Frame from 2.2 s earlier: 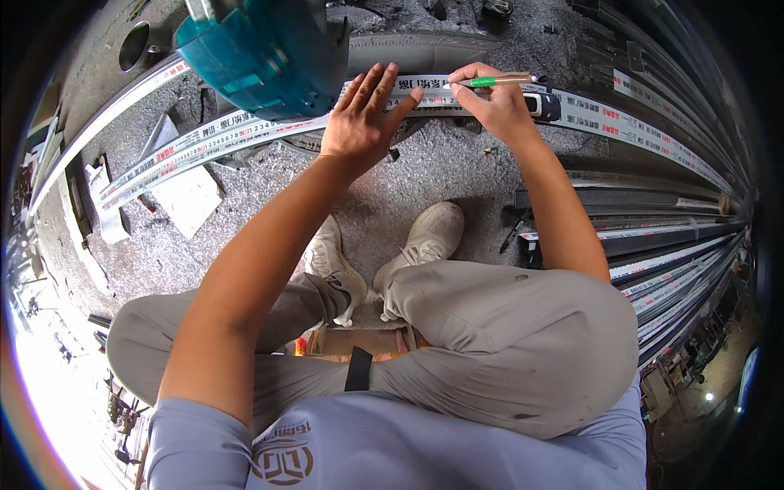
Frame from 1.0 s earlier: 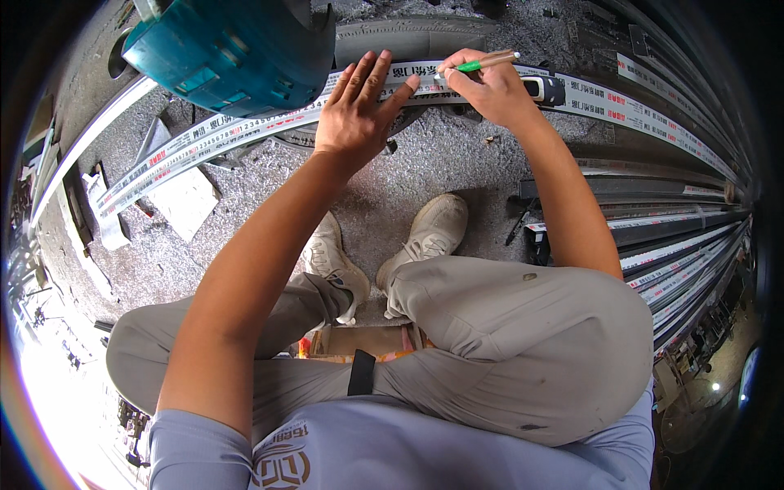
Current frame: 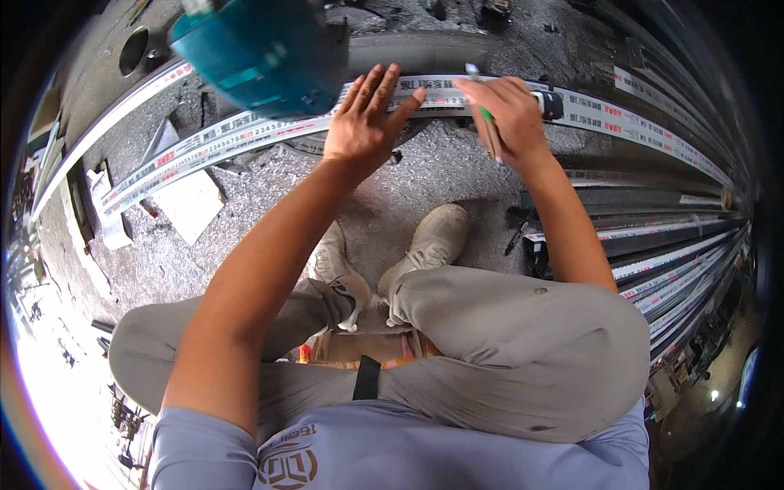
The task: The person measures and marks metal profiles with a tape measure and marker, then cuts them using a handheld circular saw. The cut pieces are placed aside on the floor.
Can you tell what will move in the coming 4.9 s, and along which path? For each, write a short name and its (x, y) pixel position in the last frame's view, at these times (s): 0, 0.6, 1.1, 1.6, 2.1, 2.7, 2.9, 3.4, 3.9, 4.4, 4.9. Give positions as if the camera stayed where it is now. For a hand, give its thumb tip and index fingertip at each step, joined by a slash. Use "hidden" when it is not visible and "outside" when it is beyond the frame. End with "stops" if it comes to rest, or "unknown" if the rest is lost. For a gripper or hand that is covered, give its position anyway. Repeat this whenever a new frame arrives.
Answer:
green marker pen: (488, 116) (544, 125) (499, 178) (473, 168) stops
black and silver tape measure: (548, 105) (526, 114) (504, 173) (496, 196) stops
long metal profile with printed film: (490, 97) (490, 97) (445, 94) (439, 83) (438, 68) (442, 70) (453, 67) (470, 67) (337, 66) (338, 66) (344, 65)
teal and silver circular miter saw: (260, 51) (260, 51) (260, 51) (260, 51) (260, 51) (260, 51) (260, 51) outside (314, 53) (358, 66) (351, 66)
left hand: (389, 115)/(425, 93) (267, 142)/(291, 98) (249, 145)/(222, 100) (219, 150)/(204, 107) (235, 133)/(216, 70) (248, 128)/(207, 74) (252, 126)/(211, 81) (251, 118)/(219, 77) (259, 114)/(224, 79) (257, 117)/(220, 93) (260, 116)/(219, 92)
right hand: (474, 100)/(464, 81) (517, 110)/(535, 87) (491, 179)/(500, 160) (499, 150)/(518, 114) (499, 94)/(523, 47) (533, 64)/(562, 29) unknown

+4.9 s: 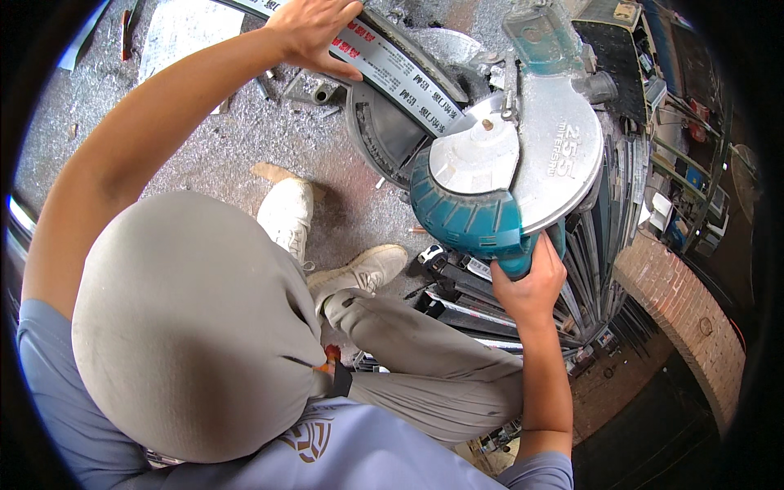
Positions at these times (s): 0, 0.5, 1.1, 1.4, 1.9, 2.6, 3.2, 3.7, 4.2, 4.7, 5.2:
long metal profile with printed film: (429, 103) (430, 106) (431, 104) (436, 106) (429, 96) (425, 88) (419, 84) (429, 93) (522, 225) stops
short metal profile piece with printed film: hidden hidden hidden hidden hidden hidden hidden hidden outside (239, 12) (60, 171)
teal and silver circular miter saw: (507, 169) (506, 167) (507, 165) (505, 161) (509, 161) (507, 151) (491, 147) (480, 145) (560, 153) (580, 131) (576, 124)
left hand: (350, 76)/(345, 17) (348, 78)/(344, 18) (351, 78)/(348, 17) (354, 79)/(351, 21) (366, 82)/(397, 15) (374, 73)/(393, 12) (372, 73)/(394, 10) (367, 76)/(387, 13) (357, 74)/outside (281, 40)/(342, 16) (99, 164)/(116, 131)
right hand: (502, 254)/(524, 226) (500, 254)/(525, 228) (500, 254)/(518, 232) (496, 257)/(520, 237) (510, 242)/(528, 215) (503, 229)/(521, 206) (473, 225)/(491, 219) (440, 224)/(466, 204) (576, 215)/(591, 209) (613, 181)/(625, 162) (639, 215)/(664, 205)

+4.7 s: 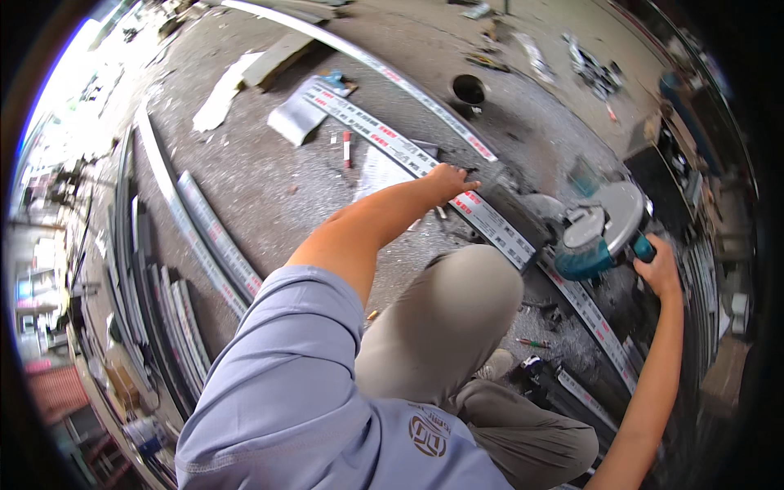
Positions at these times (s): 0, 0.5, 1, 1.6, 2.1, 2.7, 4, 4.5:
long metal profile with printed film: (594, 318) (594, 318) (594, 318) (594, 318) (594, 318) (594, 318) (601, 333) (598, 338)
short metal profile piece with printed film: (429, 171) (290, 201) (249, 251) (246, 247) (246, 248) (242, 255) (201, 209) (201, 209)
left hand: (448, 196)/(482, 187) (311, 223)/(333, 210) (269, 278)/(283, 265) (275, 279)/(282, 268) (264, 271)/(268, 267) (259, 287)/(272, 274) (435, 300)/(453, 267) (457, 286)/(466, 256)
right hand: (640, 261)/(646, 246) (671, 283)/(683, 262) (642, 391)/(649, 393) (638, 384)/(647, 380) (639, 401)/(650, 393) (615, 423)/(625, 413) (601, 360)/(616, 341) (603, 369)/(616, 346)

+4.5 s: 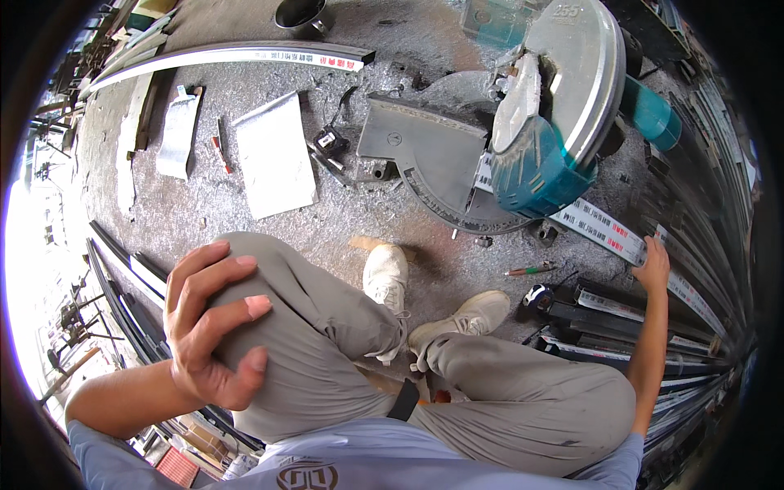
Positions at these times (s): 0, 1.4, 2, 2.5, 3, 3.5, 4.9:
green marker pen: (530, 269) (528, 272) hidden hidden hidden (577, 480) (609, 248)
black and silver tape measure: (538, 298) (539, 291) hidden hidden (685, 355) (570, 452) (607, 245)
long metal profile with printed film: (619, 240) (571, 245) stops
left hand: (263, 350)/(257, 301) (271, 374)/(272, 329) (296, 363)/(296, 339) (345, 371)/(334, 349) (590, 381)/(590, 363) (573, 398)/(582, 363) (282, 134)/(275, 153)
right hand: (637, 268)/(647, 236) (534, 271)/(531, 260) (529, 278)/(548, 259) (598, 255)/(598, 251) (696, 309)/(699, 280) (587, 378)/(616, 343) (591, 240)/(605, 234)

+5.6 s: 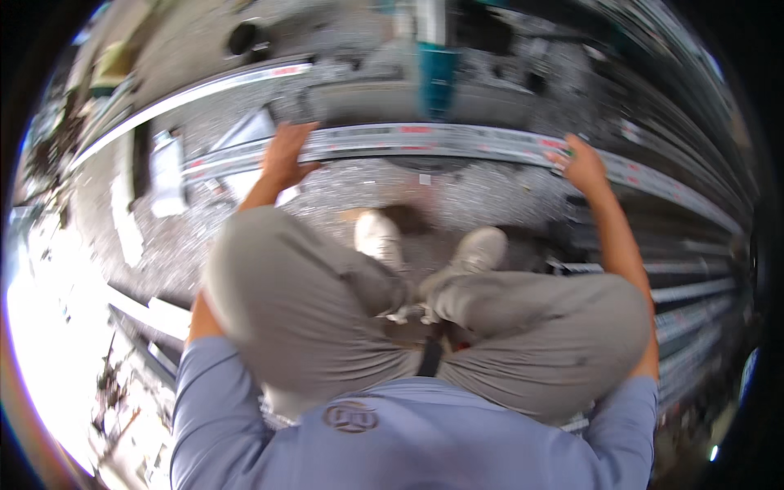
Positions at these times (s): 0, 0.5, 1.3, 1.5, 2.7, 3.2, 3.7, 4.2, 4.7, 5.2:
green marker pen: (565, 152) (565, 150) (568, 141) (528, 138) (506, 127) (506, 127) (505, 126) (505, 125) (571, 156) (561, 183)
black and silver tape measure: (567, 154) (561, 152) (569, 155) (572, 156) (572, 156) (572, 156) (572, 156) (572, 156) (568, 161) (552, 173)
left hand: (318, 166)/(313, 125) (380, 205)/(369, 159) (531, 205)/(542, 158) (528, 202)/(538, 165) (521, 192)/(542, 169) (521, 192)/(543, 168) (520, 191)/(542, 167) (521, 191)/(542, 167) (528, 190)/(548, 157) (472, 200)/(502, 165)
right hand: (550, 154)/(569, 144) (551, 149)/(572, 149) (542, 117)/(536, 120) (499, 131)/(489, 129) (485, 137)/(480, 135) (484, 138)/(479, 135) (484, 137)/(480, 135) (485, 135)/(479, 133) (557, 141)/(567, 126) (541, 168)/(560, 157)

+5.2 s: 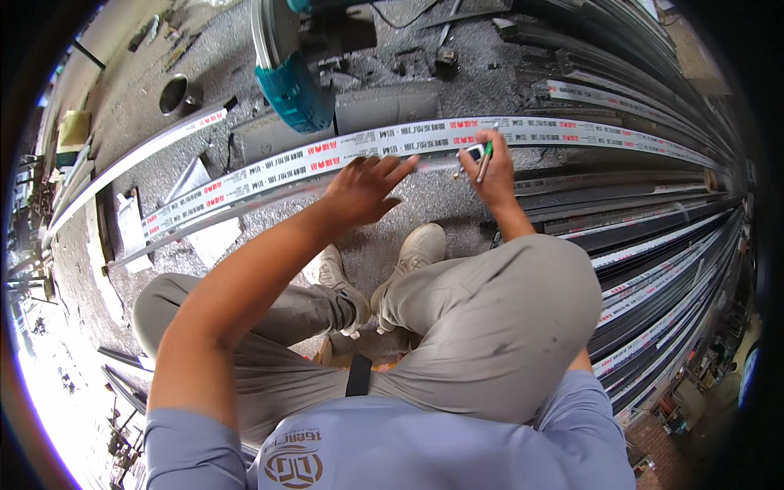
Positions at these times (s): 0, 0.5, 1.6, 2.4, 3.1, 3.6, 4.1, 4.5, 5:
green marker pen: (485, 160) (458, 195) (447, 201) stops
black and silver tape measure: (475, 153) (464, 190) (471, 201) stops
long metal profile with printed film: (435, 136) (454, 131) (411, 115) (427, 114) (356, 116) (329, 123) stops
teal and silver circular miter saw: (287, 61) (287, 61) (287, 61) (287, 61) (278, 73) (302, 115) (316, 116) stops
left hand: (396, 202)/(416, 159) (215, 238)/(208, 195) (236, 179)/(223, 132) (267, 166)/(237, 127) (270, 159)/(245, 124) (279, 161)/(247, 137) stops
right hand: (463, 152)/(480, 135) (457, 195)/(457, 177) (436, 132)/(436, 79) outside (392, 44)/(398, 24) (419, 145)/(402, 113) (425, 163)/(411, 122) stops

